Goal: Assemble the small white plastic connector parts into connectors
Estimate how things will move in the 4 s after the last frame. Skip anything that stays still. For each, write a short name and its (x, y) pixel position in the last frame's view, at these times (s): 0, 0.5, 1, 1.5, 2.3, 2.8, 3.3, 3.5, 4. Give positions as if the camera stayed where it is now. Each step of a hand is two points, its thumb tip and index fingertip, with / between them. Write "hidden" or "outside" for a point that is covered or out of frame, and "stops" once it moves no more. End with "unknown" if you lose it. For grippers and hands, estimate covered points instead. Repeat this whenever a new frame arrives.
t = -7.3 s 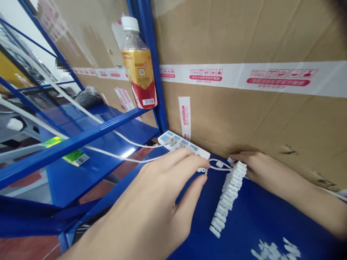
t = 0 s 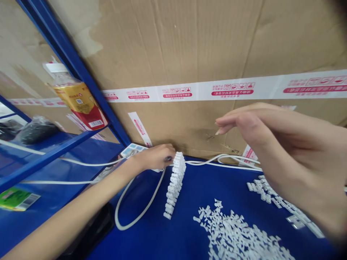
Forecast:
assembled white connector: hidden hidden (179, 142) (180, 152) stops
left hand: (178, 166)/(181, 161) (178, 165)/(180, 159) (177, 144)/(181, 142) (180, 152)/(182, 152) (181, 146)/(183, 149) (176, 167)/(187, 151) (97, 176)/(135, 152) (77, 243)/(124, 205) (79, 206)/(125, 175)
right hand: (246, 120)/(226, 127) (240, 121)/(222, 123) (197, 149)/(192, 151) (190, 160)/(188, 162) (190, 161)/(189, 164) (189, 160)/(188, 163) (194, 157)/(189, 158) (201, 147)/(195, 149) (227, 150)/(212, 142)

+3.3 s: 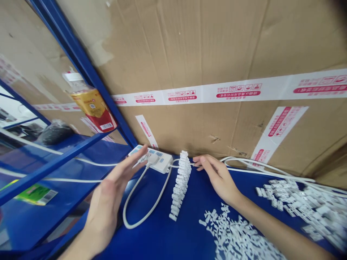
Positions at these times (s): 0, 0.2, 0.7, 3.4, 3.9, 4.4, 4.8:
left hand: (108, 176)/(142, 153) (90, 237)/(131, 204) (93, 202)/(133, 175) (188, 175)/(189, 165) (102, 155)/(136, 141) unknown
right hand: (199, 159)/(194, 160) (206, 149)/(200, 151) (232, 152)/(217, 145) unknown

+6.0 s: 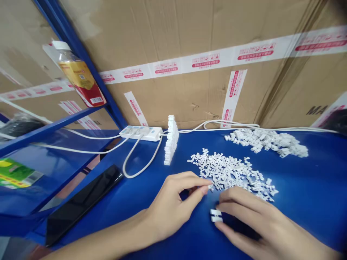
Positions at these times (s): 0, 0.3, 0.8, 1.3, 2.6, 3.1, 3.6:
white slotted connector base: (216, 216) (215, 217) (225, 213) (226, 223) (223, 222) (226, 225) (219, 212)
small white connector lever: (210, 186) (214, 194) (219, 201) (223, 210) (222, 215) (221, 211) (219, 206)
left hand: (206, 187)/(216, 186) (212, 195)/(223, 197) (218, 198)/(223, 203) (223, 207)/(228, 211) (227, 228)/(231, 202) (227, 226)/(229, 225) (222, 218)/(221, 212)
right hand: (224, 221)/(220, 216) (221, 223)/(213, 212) (229, 217)/(225, 211) (233, 215)/(225, 213) unknown

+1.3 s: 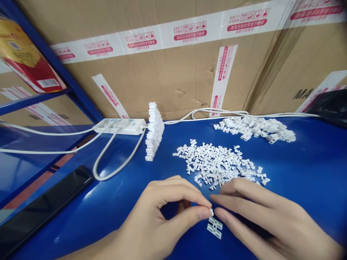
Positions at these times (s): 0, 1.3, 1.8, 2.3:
white slotted connector base: (215, 227) (211, 226) (215, 230) (207, 213)
small white connector lever: (211, 212) (210, 218) (209, 211) (207, 206)
left hand: (210, 208)/(216, 214) (215, 234)/(220, 200) (216, 231)/(219, 228) (210, 221)/(209, 213)

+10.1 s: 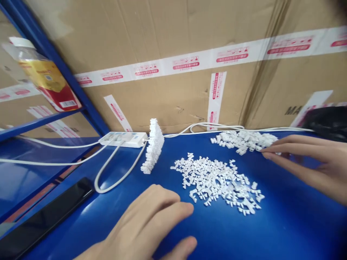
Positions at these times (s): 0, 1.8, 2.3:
white slotted connector base: (260, 149) (222, 235) hidden
left hand: (185, 231)/(189, 207) (194, 207)/(202, 221) (213, 223)/(217, 237)
right hand: (273, 157)/(266, 156) (228, 241)/(210, 229) unknown

